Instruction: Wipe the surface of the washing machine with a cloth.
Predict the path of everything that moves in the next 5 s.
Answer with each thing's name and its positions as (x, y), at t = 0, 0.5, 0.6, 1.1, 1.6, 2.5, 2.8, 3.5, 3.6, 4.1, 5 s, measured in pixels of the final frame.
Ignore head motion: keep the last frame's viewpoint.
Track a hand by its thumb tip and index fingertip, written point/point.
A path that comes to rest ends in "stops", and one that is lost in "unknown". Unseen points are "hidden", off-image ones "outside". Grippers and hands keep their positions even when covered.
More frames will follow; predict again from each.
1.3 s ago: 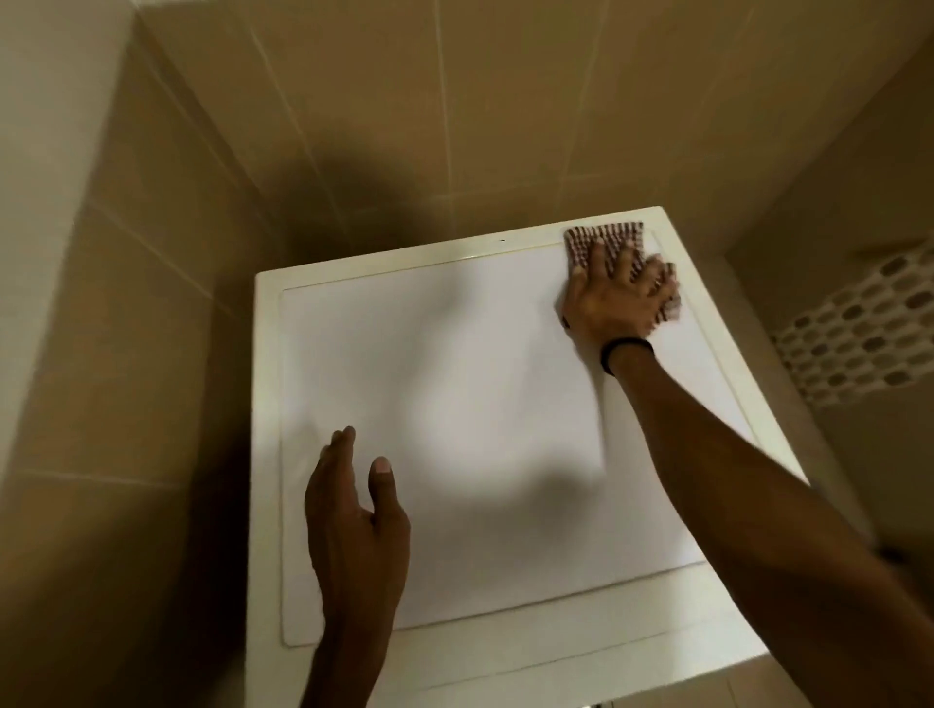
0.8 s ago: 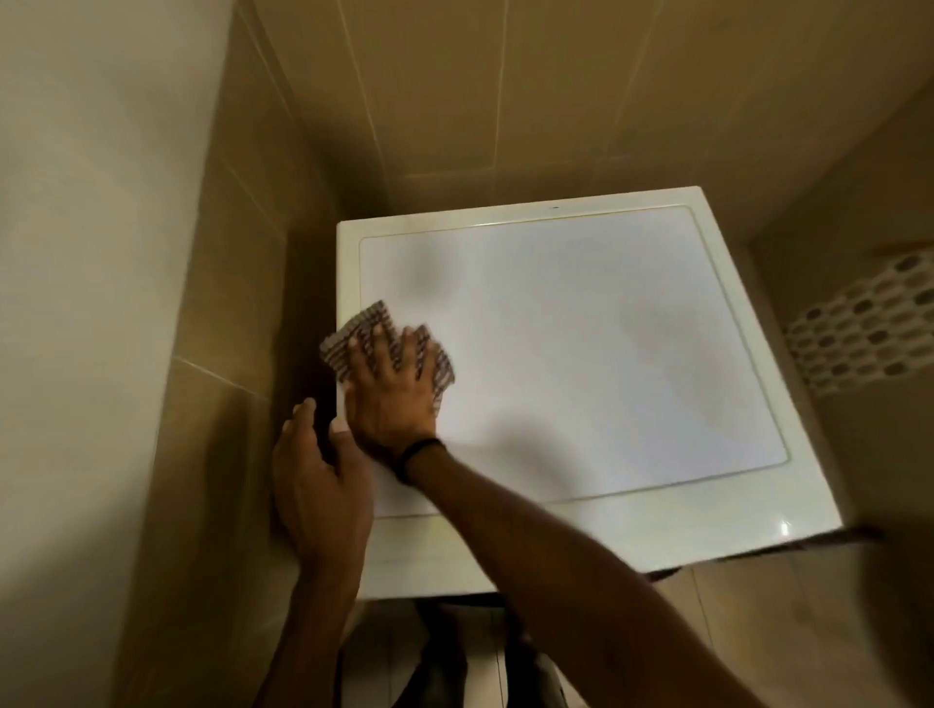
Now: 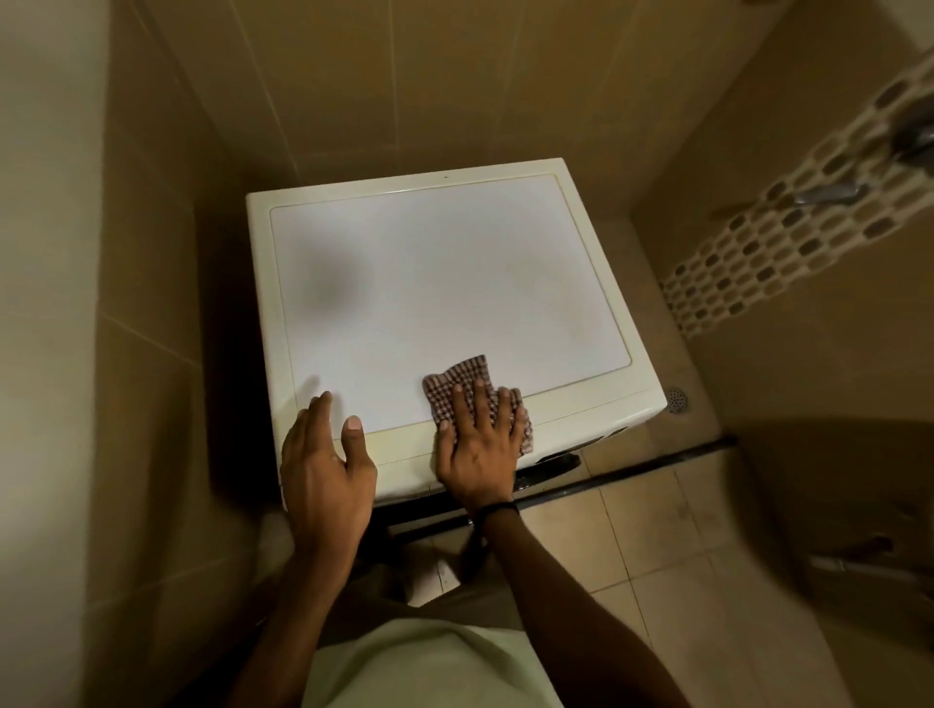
red and white checkered cloth: (476, 401) (588, 377) (614, 370) (697, 377) (653, 436) (572, 428) (590, 451) (557, 427) (563, 428) (564, 451) outside
left hand: (356, 424)/(329, 400) (448, 415)/(415, 394) (468, 413)/(435, 392) (537, 426)/(516, 406) (629, 389)/(623, 409) (537, 466)/(534, 413) (534, 470)/(542, 327) (535, 355)/(524, 391) (516, 338)/(515, 393) (557, 429)/(541, 364) outside
right hand: (448, 427)/(462, 390) (572, 390)/(578, 363) (594, 382)/(600, 357) (724, 370)/(683, 373) (719, 395)/(639, 376) (599, 370)/(584, 369) (574, 417)/(561, 392) (606, 409)/(598, 422) (623, 395)/(599, 408) (586, 490)/(656, 404) outside

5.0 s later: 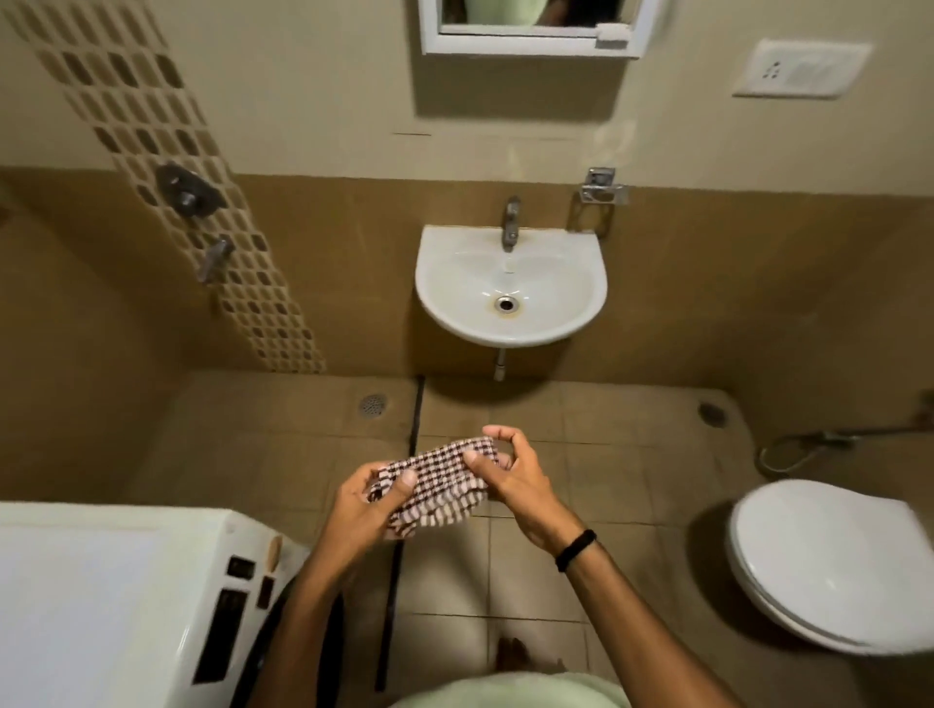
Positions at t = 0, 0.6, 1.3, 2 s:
red and white checkered cloth: (436, 483) (564, 330) (613, 199) (613, 182)
left hand: (413, 483)/(404, 475) (560, 333)/(527, 311) (597, 200)/(586, 176) (603, 193)/(592, 173)
right hand: (465, 462)/(481, 436) (580, 333)/(611, 321) (627, 202)/(649, 189) (615, 189)/(617, 182)

